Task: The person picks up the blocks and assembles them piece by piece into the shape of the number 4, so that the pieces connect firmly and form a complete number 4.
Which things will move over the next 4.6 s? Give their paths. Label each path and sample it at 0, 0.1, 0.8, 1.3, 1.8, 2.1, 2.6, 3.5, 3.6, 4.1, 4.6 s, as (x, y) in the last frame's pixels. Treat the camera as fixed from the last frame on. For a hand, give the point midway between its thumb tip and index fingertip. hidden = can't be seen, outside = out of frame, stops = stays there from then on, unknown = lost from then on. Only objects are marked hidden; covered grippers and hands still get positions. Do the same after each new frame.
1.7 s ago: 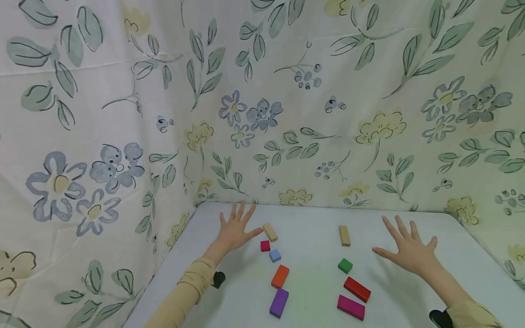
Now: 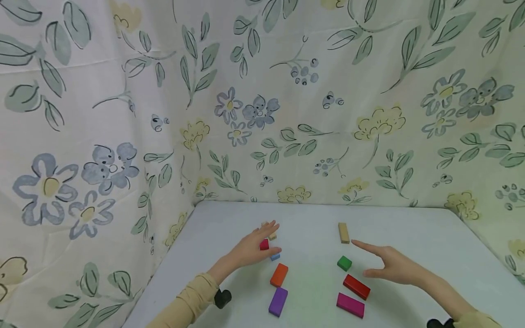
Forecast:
purple rectangular block: (278, 302) (278, 302) (278, 302) (278, 302) (279, 301) (279, 300) (279, 300) (279, 301) (280, 299) (288, 290) (301, 280)
magenta rectangular block: (350, 305) (350, 305) (350, 305) (350, 305) (350, 305) (350, 305) (350, 305) (343, 306) (341, 301) (338, 294) (339, 291)
left hand: (280, 239) (281, 241) (291, 272) (286, 296) (285, 297) (283, 296) (282, 300) (281, 303) (282, 301) (290, 293) (304, 283)
right hand: (356, 259) (354, 262) (349, 281) (345, 293) (347, 306) (349, 308) (348, 306) (342, 307) (340, 303) (337, 296) (339, 293)

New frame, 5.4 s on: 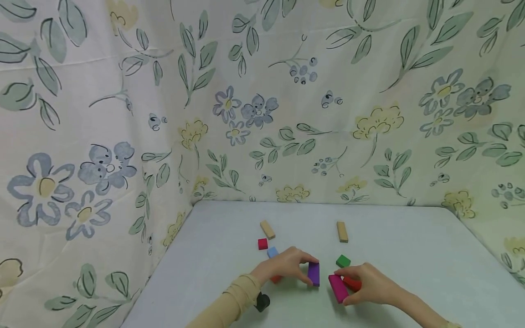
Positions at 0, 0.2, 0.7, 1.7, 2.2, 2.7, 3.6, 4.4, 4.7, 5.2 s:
magenta rectangular block: (338, 289) (337, 289) (335, 289) (327, 292) (324, 295) (320, 297) stops
right hand: (338, 291) (337, 290) (335, 290) (325, 295) (322, 298) (320, 301) (327, 303) (325, 300) (331, 284) (354, 258)

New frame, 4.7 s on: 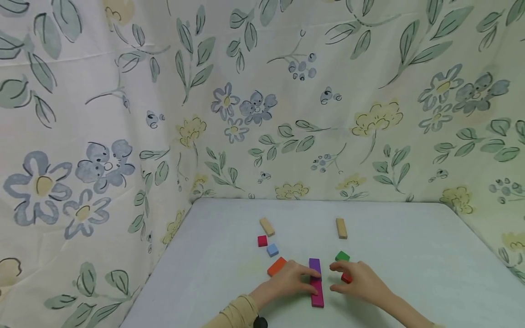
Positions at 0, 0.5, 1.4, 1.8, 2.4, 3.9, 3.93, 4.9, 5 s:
right hand: (330, 281) (353, 254) (352, 254) (349, 257) (347, 261) stops

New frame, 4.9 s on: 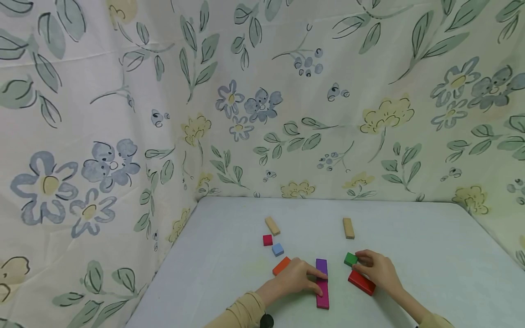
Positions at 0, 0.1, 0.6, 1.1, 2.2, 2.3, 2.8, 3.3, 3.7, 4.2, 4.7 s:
small green block: (351, 260) (351, 260) (353, 257) (353, 242) (327, 234) (326, 234) (320, 238) (321, 244) (319, 247) (320, 251) (321, 254)

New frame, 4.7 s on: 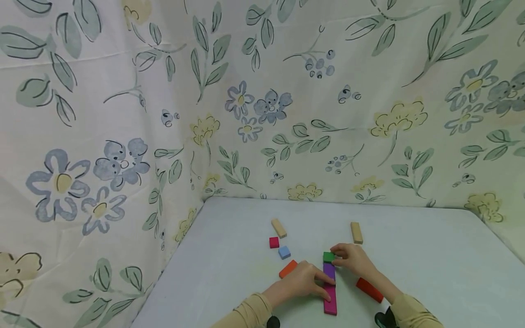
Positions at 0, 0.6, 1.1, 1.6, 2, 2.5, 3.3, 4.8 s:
right hand: (332, 259) (332, 261) (332, 261) (332, 261) (332, 260) (336, 257) (343, 259) (374, 281)

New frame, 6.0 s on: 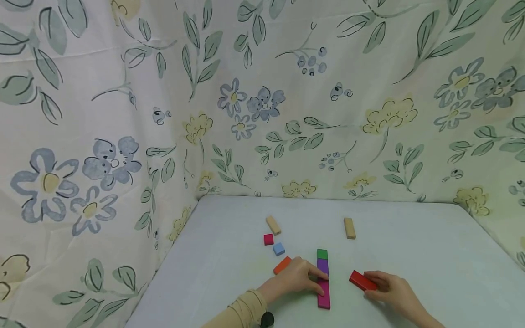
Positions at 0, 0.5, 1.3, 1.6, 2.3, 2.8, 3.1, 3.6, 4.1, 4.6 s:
long red block: (363, 282) (363, 282) (363, 282) (363, 279) (361, 266) (362, 260) (363, 253) (363, 244) (358, 238) (351, 238)
right hand: (365, 287) (365, 288) (366, 287) (365, 284) (364, 270) (365, 263) (366, 255) (366, 247) (362, 240) (355, 238)

